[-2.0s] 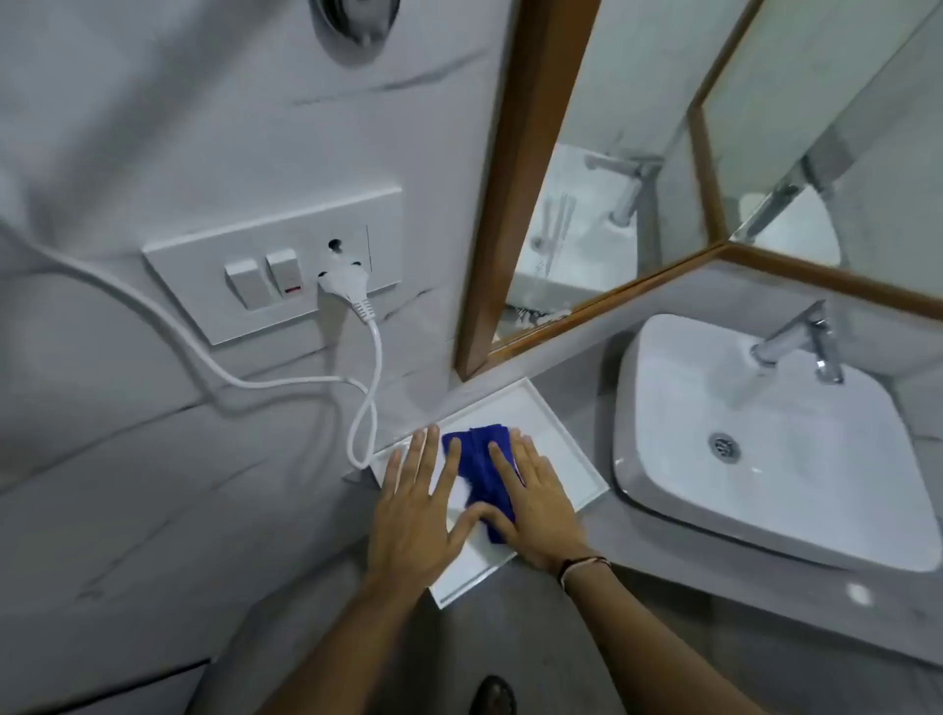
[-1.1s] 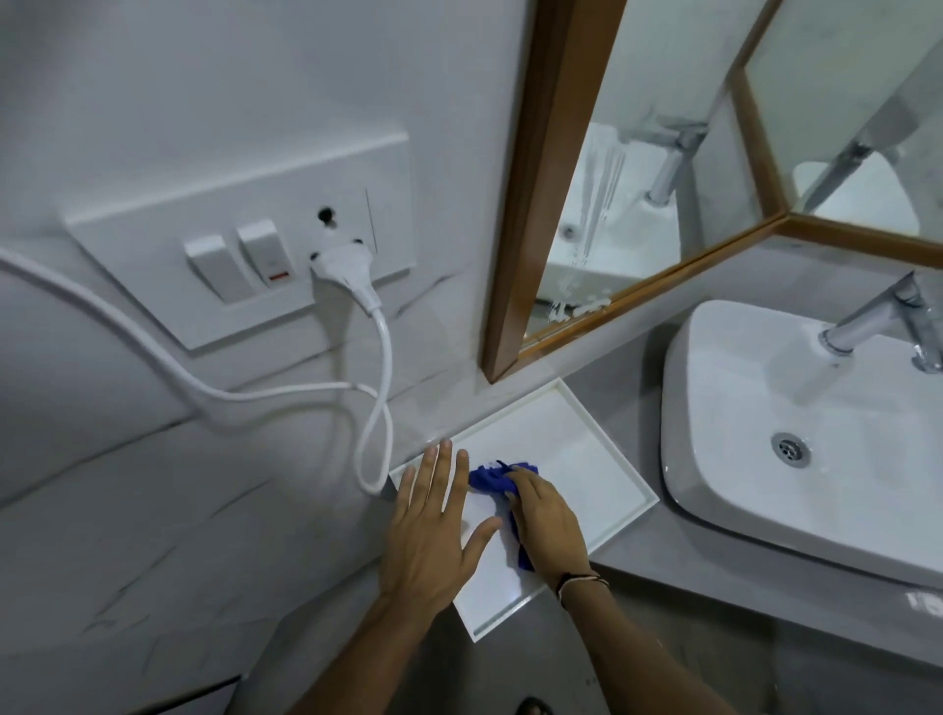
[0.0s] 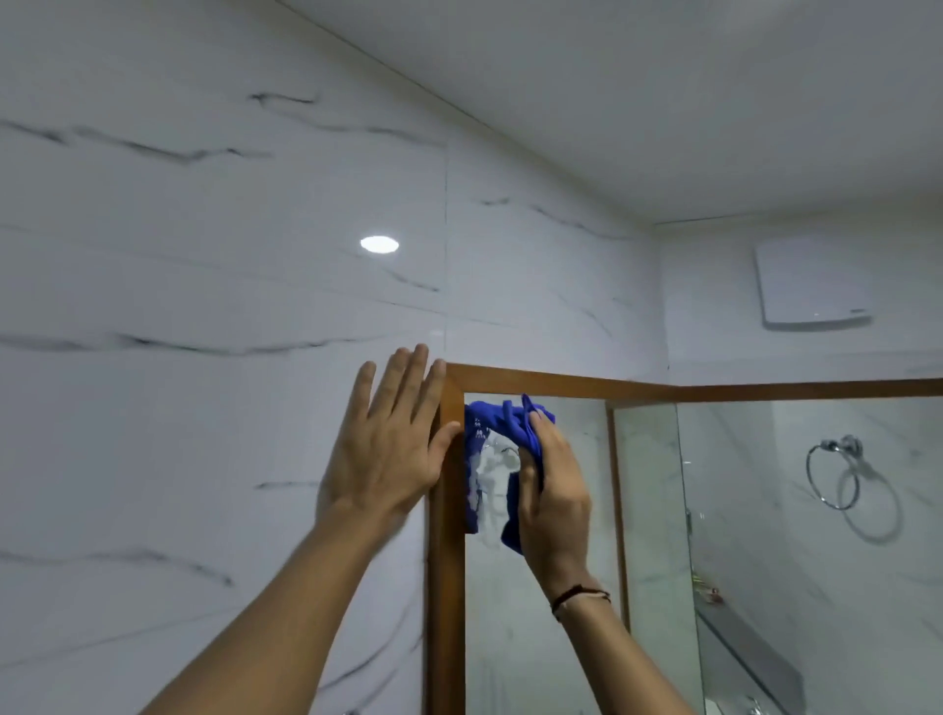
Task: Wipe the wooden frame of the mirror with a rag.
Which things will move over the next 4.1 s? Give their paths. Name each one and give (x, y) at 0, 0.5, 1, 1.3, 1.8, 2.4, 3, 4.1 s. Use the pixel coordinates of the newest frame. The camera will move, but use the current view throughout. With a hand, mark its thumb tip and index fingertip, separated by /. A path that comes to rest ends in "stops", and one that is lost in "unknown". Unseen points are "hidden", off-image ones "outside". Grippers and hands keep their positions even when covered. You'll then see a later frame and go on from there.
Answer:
blue rag: (514, 439) (543, 426) (498, 423) (535, 412) (471, 474) (471, 419) (469, 434) (558, 420)
left hand: (450, 423)/(426, 356) (451, 422)/(431, 360) (445, 423)/(426, 365) (446, 426)/(428, 368) (437, 452)/(425, 396) (443, 456)/(425, 401) (440, 456)/(424, 401) (444, 466)/(424, 406)
right hand: (522, 461)/(530, 426) (521, 434)/(541, 407) (507, 442)/(519, 403) (527, 426)/(549, 398) (470, 509)/(484, 456) (472, 451)/(489, 405) (469, 464)/(489, 415) (564, 433)/(574, 398)

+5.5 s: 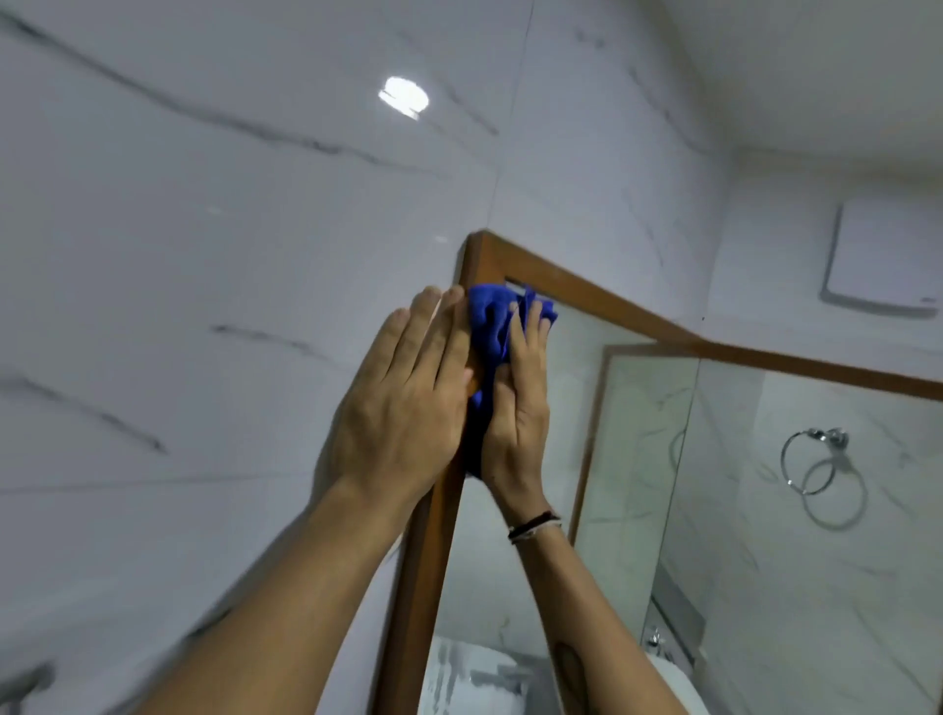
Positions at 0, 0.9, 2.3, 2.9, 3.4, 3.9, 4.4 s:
blue rag: (501, 324) (471, 524) outside outside outside outside outside
left hand: (463, 365)/(452, 290) (451, 464)/(432, 395) (405, 686)/(383, 639) (402, 712)/(376, 659) outside outside outside
right hand: (498, 378)/(519, 319) (466, 552)/(495, 499) outside outside outside outside outside

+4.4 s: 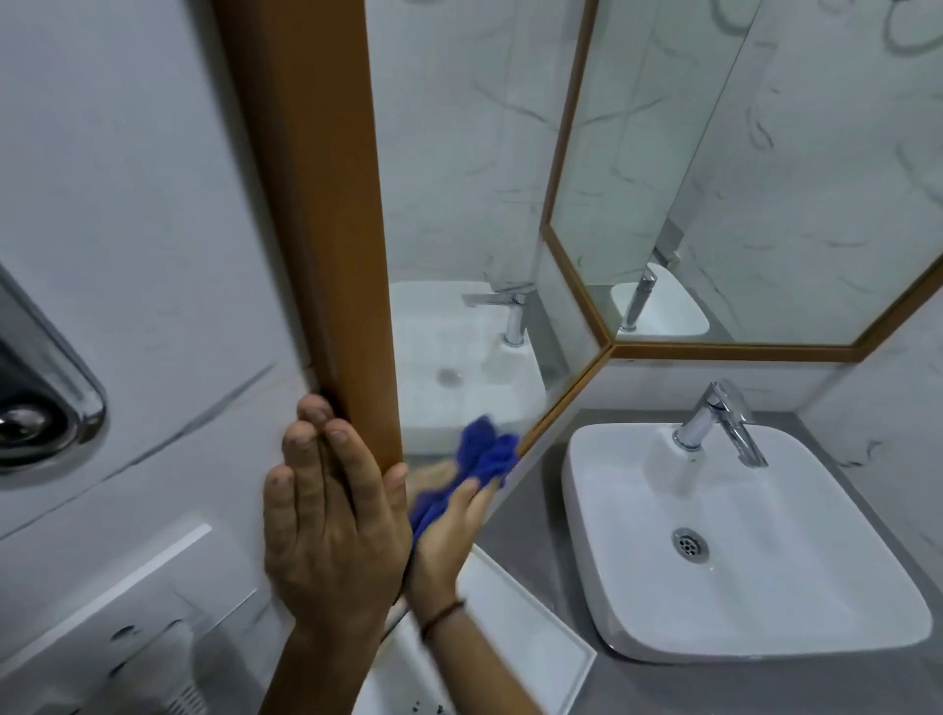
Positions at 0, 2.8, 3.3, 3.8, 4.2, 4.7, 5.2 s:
blue rag: (474, 475) hidden hidden hidden (416, 110) (420, 475) (435, 581)

